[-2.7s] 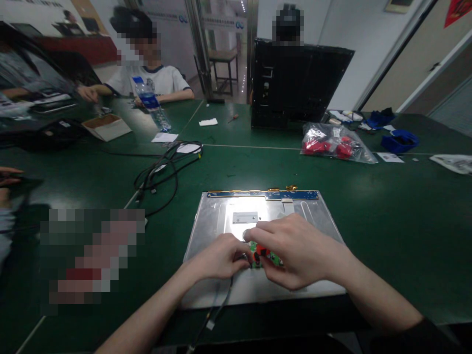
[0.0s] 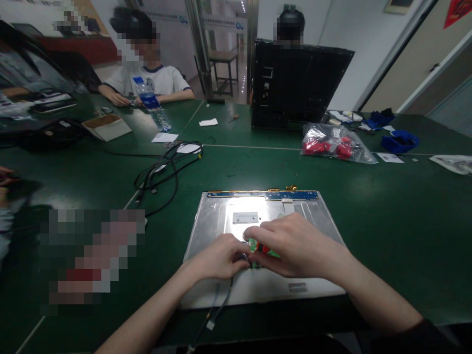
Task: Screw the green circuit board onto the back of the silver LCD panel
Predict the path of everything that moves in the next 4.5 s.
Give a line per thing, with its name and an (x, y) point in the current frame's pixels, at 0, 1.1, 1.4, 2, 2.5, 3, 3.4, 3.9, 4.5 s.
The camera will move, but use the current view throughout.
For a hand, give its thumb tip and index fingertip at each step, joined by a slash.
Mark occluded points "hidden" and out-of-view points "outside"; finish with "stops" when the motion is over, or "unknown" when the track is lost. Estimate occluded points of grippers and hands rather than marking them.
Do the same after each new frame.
right hand: (254, 258)/(255, 246) (252, 261)/(255, 246) (260, 261)/(256, 249) (259, 261)/(256, 249) (260, 259)/(254, 248) (259, 259)/(255, 250) (251, 262)/(255, 247) (250, 267)/(255, 248) (253, 266)/(254, 249)

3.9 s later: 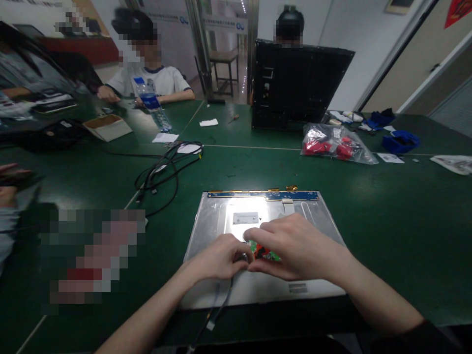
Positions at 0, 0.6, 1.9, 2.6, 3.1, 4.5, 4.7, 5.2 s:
right hand: (251, 268)/(255, 248) (253, 266)/(255, 249) (260, 263)/(257, 253) (261, 261)/(254, 251) (253, 259)/(255, 247) (258, 257)/(256, 247) stops

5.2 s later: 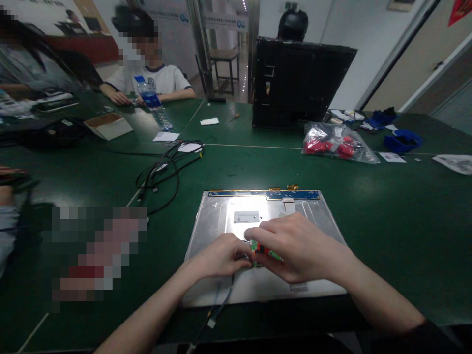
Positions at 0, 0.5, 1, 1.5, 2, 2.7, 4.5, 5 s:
orange and black screwdriver: (263, 251) (263, 249) (263, 250) (262, 249) (261, 250) (281, 226) hidden hidden
left hand: (247, 264)/(251, 271) (247, 265)/(250, 271) (248, 265)/(244, 272) (252, 264)/(244, 271) (248, 264)/(249, 271) (249, 267)/(253, 265) (279, 225)/(284, 229) (286, 230)/(290, 234)
right hand: (259, 256)/(256, 245) (253, 258)/(254, 244) (253, 259)/(254, 244) (254, 261)/(256, 243) (255, 257)/(258, 248) (273, 234)/(269, 223) unknown

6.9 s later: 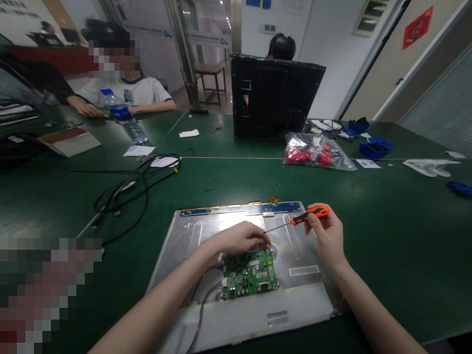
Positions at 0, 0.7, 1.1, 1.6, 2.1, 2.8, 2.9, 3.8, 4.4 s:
orange and black screwdriver: (299, 219) (295, 236) (293, 237) (291, 238) (291, 241) (288, 238) (288, 238) (289, 240) (287, 236)
left hand: (263, 244)/(271, 251) (267, 254)/(272, 253) stops
right hand: (308, 214)/(309, 211) (295, 233)/(299, 226) (294, 237)/(298, 227) (292, 239)/(296, 228) (290, 244)/(301, 224) (287, 246)/(299, 226) (287, 246)/(297, 227) (292, 246)/(299, 223) (286, 243)/(305, 221)

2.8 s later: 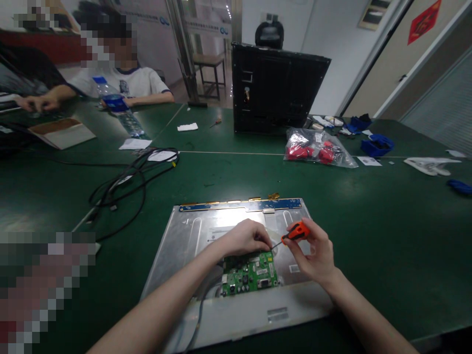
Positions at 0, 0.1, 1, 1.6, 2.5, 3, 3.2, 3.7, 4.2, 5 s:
right hand: (289, 243)/(302, 223) (288, 243)/(300, 225) (293, 243)/(302, 220) (288, 241)/(308, 219) (288, 237)/(303, 212) (289, 242)/(299, 217) (287, 242)/(301, 221) (288, 244)/(303, 217) (289, 245)/(302, 218) (287, 243)/(301, 221)

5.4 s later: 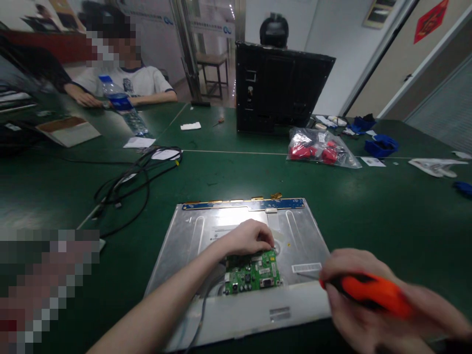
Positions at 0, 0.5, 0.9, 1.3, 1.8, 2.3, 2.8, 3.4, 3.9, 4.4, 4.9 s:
orange and black screwdriver: (350, 286) (318, 256) (303, 241) (290, 228) (295, 232) (292, 237) (291, 236) (289, 234) stops

